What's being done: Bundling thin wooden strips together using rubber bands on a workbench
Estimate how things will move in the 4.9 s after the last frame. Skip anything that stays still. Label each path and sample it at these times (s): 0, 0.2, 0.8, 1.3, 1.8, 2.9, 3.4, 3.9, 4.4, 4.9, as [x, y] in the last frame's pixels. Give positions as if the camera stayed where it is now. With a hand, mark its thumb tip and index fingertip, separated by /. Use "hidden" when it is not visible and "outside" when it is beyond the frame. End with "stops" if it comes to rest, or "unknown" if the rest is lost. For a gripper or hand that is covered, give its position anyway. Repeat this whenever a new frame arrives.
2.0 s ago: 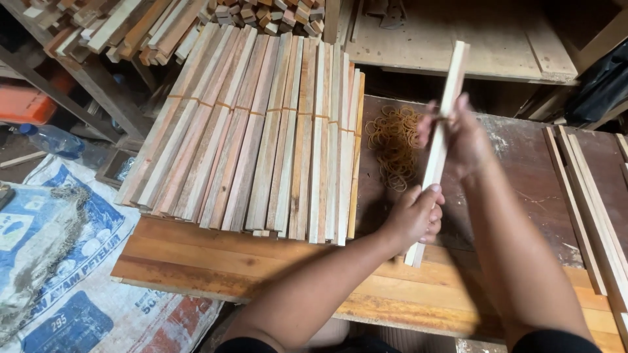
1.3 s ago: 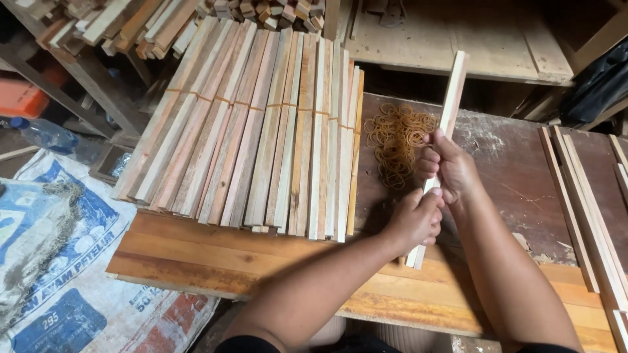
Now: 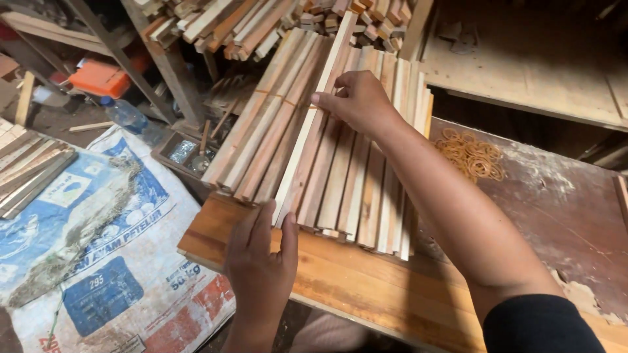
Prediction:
bundle of wooden strips: outside outside outside outside outside [627, 243] [527, 221] [540, 215] [552, 220] [543, 216]
left hand: [290, 217]/[274, 204] [285, 209]/[269, 196] [303, 212]/[271, 179] [437, 303]/[426, 252] [574, 259]/[559, 241] [547, 249]/[535, 239] [523, 231]/[526, 246] [532, 232]/[526, 234] [538, 240]/[530, 238] [531, 221]/[535, 233]
right hand: [313, 98]/[340, 81] [300, 101]/[321, 95] [294, 110]/[305, 78] [427, 140]/[428, 120] [627, 223]/outside [613, 248]/[615, 248] [589, 250]/[609, 254] [610, 244]/[617, 248] [550, 213]/[546, 214] [548, 216]/[556, 202]

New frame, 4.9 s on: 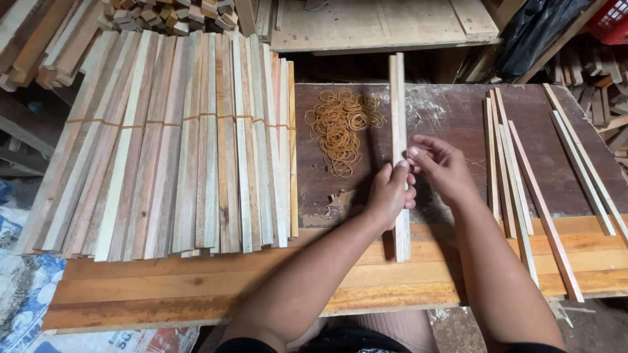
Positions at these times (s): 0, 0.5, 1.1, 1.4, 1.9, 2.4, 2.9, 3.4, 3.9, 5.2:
bundle of wooden strips: [399, 157] [377, 152] [378, 133] [357, 129] [355, 152] [364, 150] [354, 170] [354, 172] [366, 185] [387, 175]
tan rubber band: hidden hidden hidden hidden hidden [384, 108] [373, 125] [371, 125] [399, 107] [407, 80]
left hand: [403, 161]/[411, 170] [381, 148]/[390, 155] [386, 145]/[397, 154] [362, 135]/[377, 144] [359, 151]/[369, 160] [369, 153]/[379, 164] [358, 178]/[367, 189] [357, 179]/[368, 190] [366, 190]/[374, 203] [384, 195]/[387, 210]
right hand: [409, 154]/[415, 137] [395, 251]/[392, 208] [390, 241]/[400, 197] [387, 196]/[391, 169] [374, 123]/[375, 118] [394, 103]/[393, 100] [374, 125]/[367, 116] [374, 116]/[372, 111] [403, 102]/[404, 85] [399, 61]/[408, 42]

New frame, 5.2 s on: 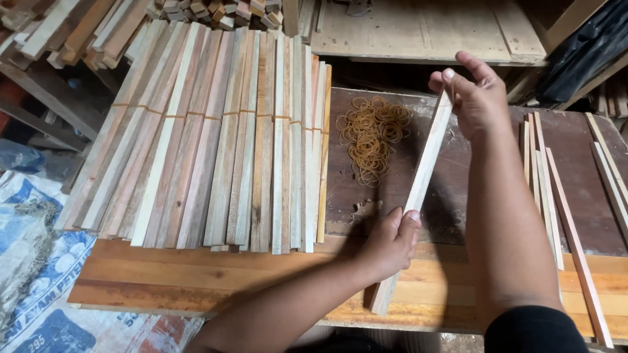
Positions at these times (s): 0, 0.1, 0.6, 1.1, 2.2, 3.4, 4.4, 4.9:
bundle of wooden strips: [419, 191] [419, 194] [412, 179] [409, 173] [235, 129] [193, 127] stops
bundle of pinkish wooden strips: [524, 190] [524, 190] [524, 190] [524, 190] [524, 190] [524, 190] [441, 207] [445, 205]
pink wooden strip: [576, 243] [576, 243] [576, 243] [576, 243] [576, 243] [576, 243] [574, 248] [493, 205]
tan rubber band: [447, 96] [449, 95] [425, 120] hidden [240, 104] [195, 111] stops
left hand: [414, 211]/[415, 227] [416, 212]/[417, 229] [410, 201]/[416, 215] [407, 194]/[413, 208] [221, 270]/[212, 248] [441, 260]/[433, 241] [451, 223]/[455, 234] [459, 223]/[455, 219]
right hand: [445, 77]/[456, 58] [444, 77]/[447, 63] [445, 83]/[411, 90] [404, 136]/[390, 140] [243, 84]/[253, 72] [492, 217]/[513, 222] [577, 295]/[598, 295] [500, 267]/[498, 259]

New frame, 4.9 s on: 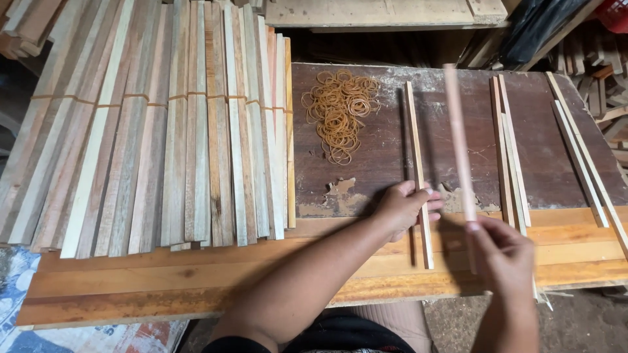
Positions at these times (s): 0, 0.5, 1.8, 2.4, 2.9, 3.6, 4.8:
bundle of pinkish wooden strips: [419, 175] [418, 153] [364, 137] [373, 165] [387, 168] [389, 170] [414, 163]
tan rubber band: hidden hidden hidden [374, 103] [407, 92] [399, 89] [427, 59]
left hand: [432, 191]/[428, 186] [426, 172]/[427, 169] [359, 117]/[376, 124] [366, 137]/[378, 145] [390, 147]/[398, 157] [389, 145]/[400, 156] [417, 148]/[425, 162]
right hand: [472, 229]/[471, 221] [413, 226]/[422, 205] [392, 252]/[392, 207] [366, 105]/[366, 101] [407, 83]/[407, 76] [403, 84]/[407, 72] [408, 44]/[408, 24]

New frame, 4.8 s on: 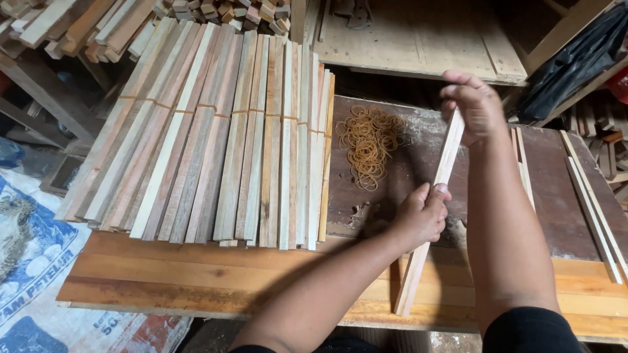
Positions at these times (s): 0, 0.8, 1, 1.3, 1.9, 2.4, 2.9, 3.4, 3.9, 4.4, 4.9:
bundle of pinkish wooden strips: [436, 196] [414, 187] [431, 193] [419, 186] [428, 154] [419, 166] [271, 111] [226, 125] stops
bundle of reddish wooden strips: [518, 195] [518, 195] [518, 195] [518, 195] [518, 195] [518, 195] [518, 195] [518, 195] [518, 195] [515, 196] [474, 198]
tan rubber band: [455, 106] [418, 136] [441, 144] [438, 142] [433, 139] [370, 128] [303, 116] [230, 104] stops
left hand: [441, 183]/[447, 197] [422, 167]/[431, 181] [435, 176]/[443, 190] [426, 166]/[434, 176] [421, 202]/[425, 216] [404, 230]/[410, 241] [257, 258]/[234, 229] [213, 236]/[196, 223] [417, 254]/[413, 239] [475, 250]/[464, 246] [486, 237]/[477, 234]
right hand: [442, 92]/[443, 75] [408, 135]/[394, 141] [448, 105]/[428, 110] [419, 147]/[407, 151] [430, 142]/[416, 147] [419, 159]/[397, 154] [273, 93]/[284, 73] [222, 105]/[230, 98] [390, 130]/[395, 123] [513, 247]/[521, 255] [523, 254]/[530, 250]

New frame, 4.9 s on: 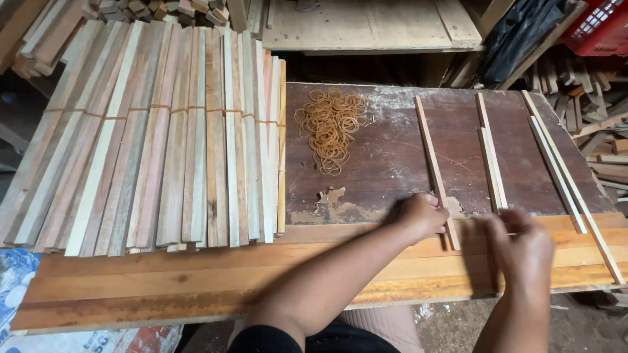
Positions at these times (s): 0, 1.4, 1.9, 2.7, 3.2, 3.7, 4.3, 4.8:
bundle of reddish wooden strips: [437, 172] [440, 172] [426, 169] [375, 143] [332, 155] [333, 166] [349, 172] [339, 218]
pale wooden strip: [498, 201] [498, 201] [510, 186] [502, 176] stops
left hand: [451, 209]/[445, 207] [451, 199]/[438, 201] [429, 191]/[428, 188] [385, 141]/[393, 145] [344, 150]/[356, 146] [337, 159]/[350, 164] [358, 167]/[366, 168] [343, 226]/[356, 221]
right hand: [488, 221]/[495, 216] [481, 233]/[494, 225] [520, 201]/[526, 223] [394, 247]/[385, 220] [355, 278]/[363, 215] [364, 139]/[363, 130] [379, 105]/[381, 101] [373, 116]/[372, 97]

